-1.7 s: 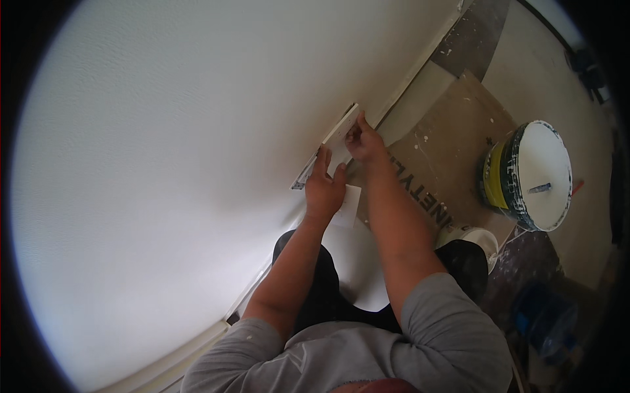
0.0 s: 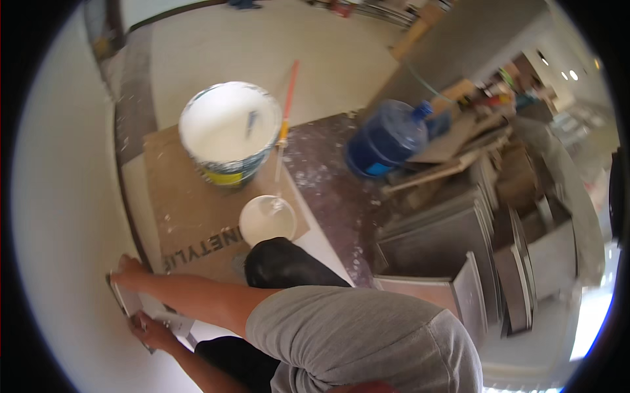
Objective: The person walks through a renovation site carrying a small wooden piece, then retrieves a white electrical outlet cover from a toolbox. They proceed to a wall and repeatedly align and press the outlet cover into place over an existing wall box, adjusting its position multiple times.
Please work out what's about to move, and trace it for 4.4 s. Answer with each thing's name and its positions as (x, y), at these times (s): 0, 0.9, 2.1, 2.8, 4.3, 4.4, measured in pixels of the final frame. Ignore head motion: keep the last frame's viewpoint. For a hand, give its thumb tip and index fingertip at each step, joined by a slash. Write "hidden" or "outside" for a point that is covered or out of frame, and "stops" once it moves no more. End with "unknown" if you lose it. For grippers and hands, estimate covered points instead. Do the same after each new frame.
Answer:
white outlet cover plate: (126, 296) (155, 274) (151, 306) (162, 291) (123, 285) (123, 285)
white outlet cover plate: (175, 323) (190, 322) (202, 324) (210, 337) (214, 344) (214, 344)
left hand: (135, 319)/(129, 321) (165, 284)/(170, 279) (169, 311)/(168, 310) (180, 317)/(181, 314) (185, 327)/(184, 325) (185, 327)/(184, 325)
right hand: (108, 290)/(116, 272) (160, 256)/(164, 254) (138, 294)/(144, 295) (152, 284)/(155, 297) (112, 283)/(118, 268) (111, 283)/(118, 268)

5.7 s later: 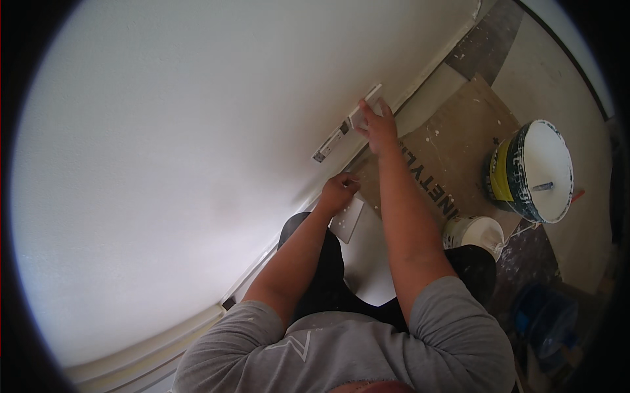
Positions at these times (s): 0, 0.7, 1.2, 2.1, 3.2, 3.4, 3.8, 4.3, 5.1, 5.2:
white outlet cover plate: (365, 106) (367, 108) (366, 108) (393, 167) (377, 199) stops
white outlet cover plate: (346, 219) (348, 219) (351, 219) (364, 206) (358, 149) (341, 154) (338, 147) stops
left hand: (358, 186)/(355, 178) (357, 186)/(353, 180) (361, 185)/(357, 180) (363, 177)/(356, 186) (350, 173)/(345, 165) (337, 168)/(327, 165) (320, 160)/(333, 165) (318, 159)/(332, 163) (323, 160)/(334, 162) (325, 161)/(333, 162)
right hand: (360, 101)/(377, 100) (362, 102)/(379, 101) (361, 102)/(373, 106) (380, 164)/(392, 167) (372, 133)/(357, 134) (357, 134)/(349, 135) (345, 126)/(345, 130) (343, 127)/(346, 134) (344, 127)/(352, 131) (344, 127)/(350, 131)

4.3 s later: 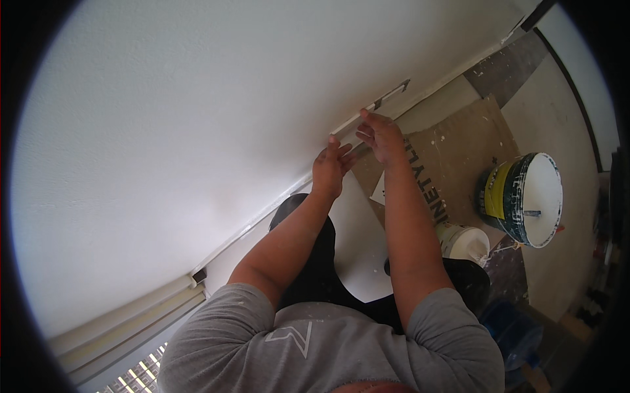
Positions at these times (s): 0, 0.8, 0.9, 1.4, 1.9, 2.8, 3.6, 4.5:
white outlet cover plate: (350, 129) (352, 129) (351, 129) (352, 129) (351, 129) (359, 146) (350, 132) (349, 132)
left hand: (330, 137)/(339, 144) (334, 140)/(341, 143) (335, 141)/(341, 143) (335, 142)/(342, 145) (335, 140)/(340, 144) (357, 154)/(351, 149) (335, 139)/(342, 142) (330, 136)/(338, 146)
right hand: (364, 111)/(363, 119) (364, 111)/(368, 116) (365, 111)/(366, 116) (366, 110)/(361, 115) (365, 110)/(362, 115) (371, 133)/(372, 146) (363, 114)/(373, 119) (361, 112)/(372, 114)

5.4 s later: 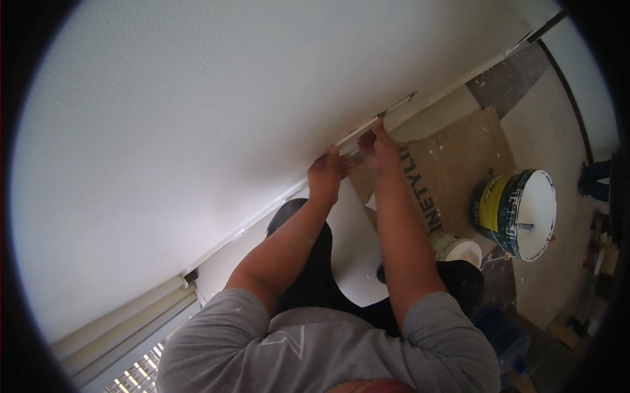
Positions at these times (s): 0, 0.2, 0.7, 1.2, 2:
white outlet cover plate: (352, 139) (351, 140) (353, 138) (372, 172) (377, 191)
left hand: (332, 145)/(341, 154) (330, 145)/(339, 155) (332, 145)/(339, 152) (367, 165)/(353, 164) (378, 190)/(370, 188)
right hand: (381, 117)/(368, 121) (380, 118)/(367, 123) (381, 118)/(369, 121) (395, 167)/(375, 168) (377, 185)/(375, 203)

